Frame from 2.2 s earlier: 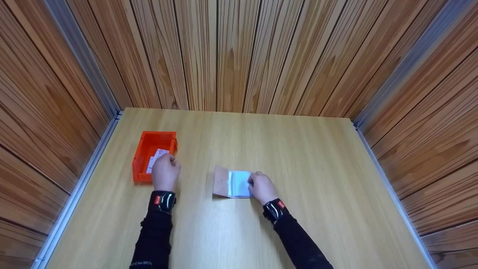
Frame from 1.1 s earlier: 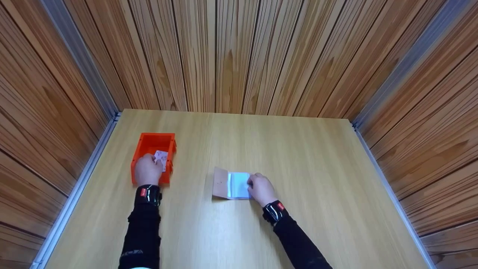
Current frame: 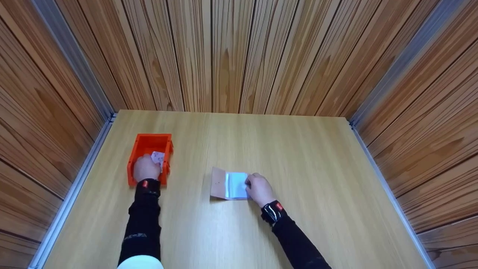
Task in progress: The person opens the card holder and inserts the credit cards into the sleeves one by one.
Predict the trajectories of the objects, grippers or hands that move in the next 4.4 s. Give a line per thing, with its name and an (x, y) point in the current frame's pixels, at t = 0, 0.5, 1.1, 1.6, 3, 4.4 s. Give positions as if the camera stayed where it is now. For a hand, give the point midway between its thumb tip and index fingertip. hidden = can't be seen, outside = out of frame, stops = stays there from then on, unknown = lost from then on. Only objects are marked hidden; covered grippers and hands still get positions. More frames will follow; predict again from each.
left hand: (157, 163) (158, 166) (158, 168) (158, 168) (155, 164) (149, 153)

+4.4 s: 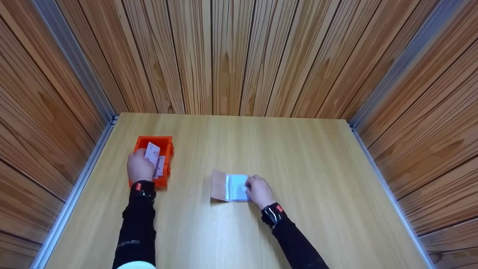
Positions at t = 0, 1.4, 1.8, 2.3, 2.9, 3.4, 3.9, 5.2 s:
white patterned credit card: (152, 155) (161, 143) (171, 146) (184, 152) (204, 165) (215, 176) (221, 182) (224, 187)
left hand: (150, 155) (159, 145) (168, 148) (181, 152) (202, 165) (213, 175) (219, 180) (223, 187)

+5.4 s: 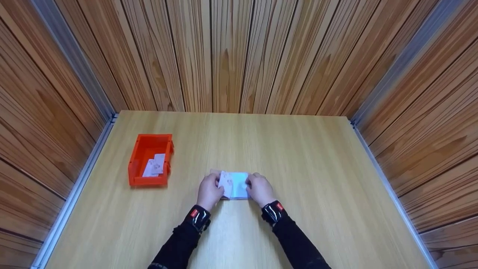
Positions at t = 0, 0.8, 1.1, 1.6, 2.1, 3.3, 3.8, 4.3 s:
white patterned credit card: (226, 185) (228, 185) (230, 185) (230, 185) (232, 185) (237, 185) stops
left hand: (225, 185) (226, 182) (227, 185) (228, 184) (231, 184) (234, 189) (234, 189) (229, 186)

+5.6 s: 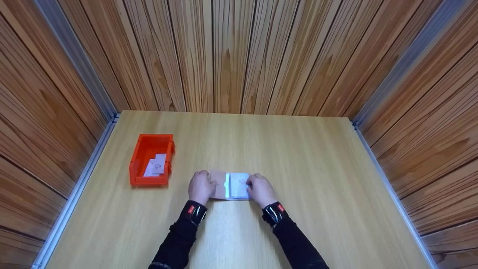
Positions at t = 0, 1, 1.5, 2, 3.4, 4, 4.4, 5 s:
right hand: (251, 187) (251, 187) (251, 187) (251, 187) (250, 176) stops

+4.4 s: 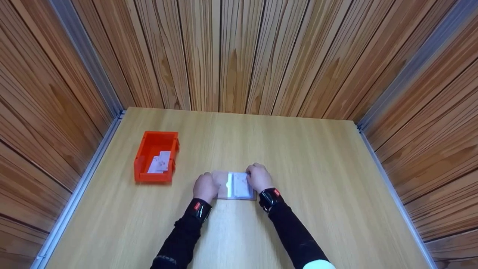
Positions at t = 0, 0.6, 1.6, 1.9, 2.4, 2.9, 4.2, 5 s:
white patterned credit card: (241, 184) (241, 184) (241, 183) (240, 183) (241, 184) (240, 183) (237, 182) (229, 183)
right hand: (251, 175) (251, 175) (251, 171) (250, 171) (251, 171) (251, 170) (243, 166) (239, 172)

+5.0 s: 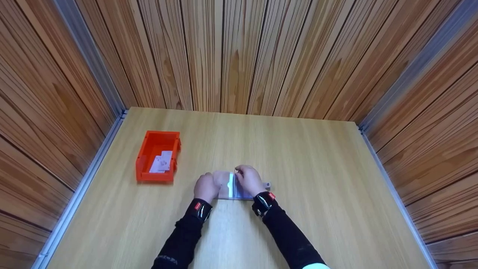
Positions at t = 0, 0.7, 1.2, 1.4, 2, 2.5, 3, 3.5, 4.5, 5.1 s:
right hand: (240, 172) (238, 180) (237, 182) (237, 182) (237, 182) (236, 182) (237, 182) (237, 182) (252, 177) (256, 183)

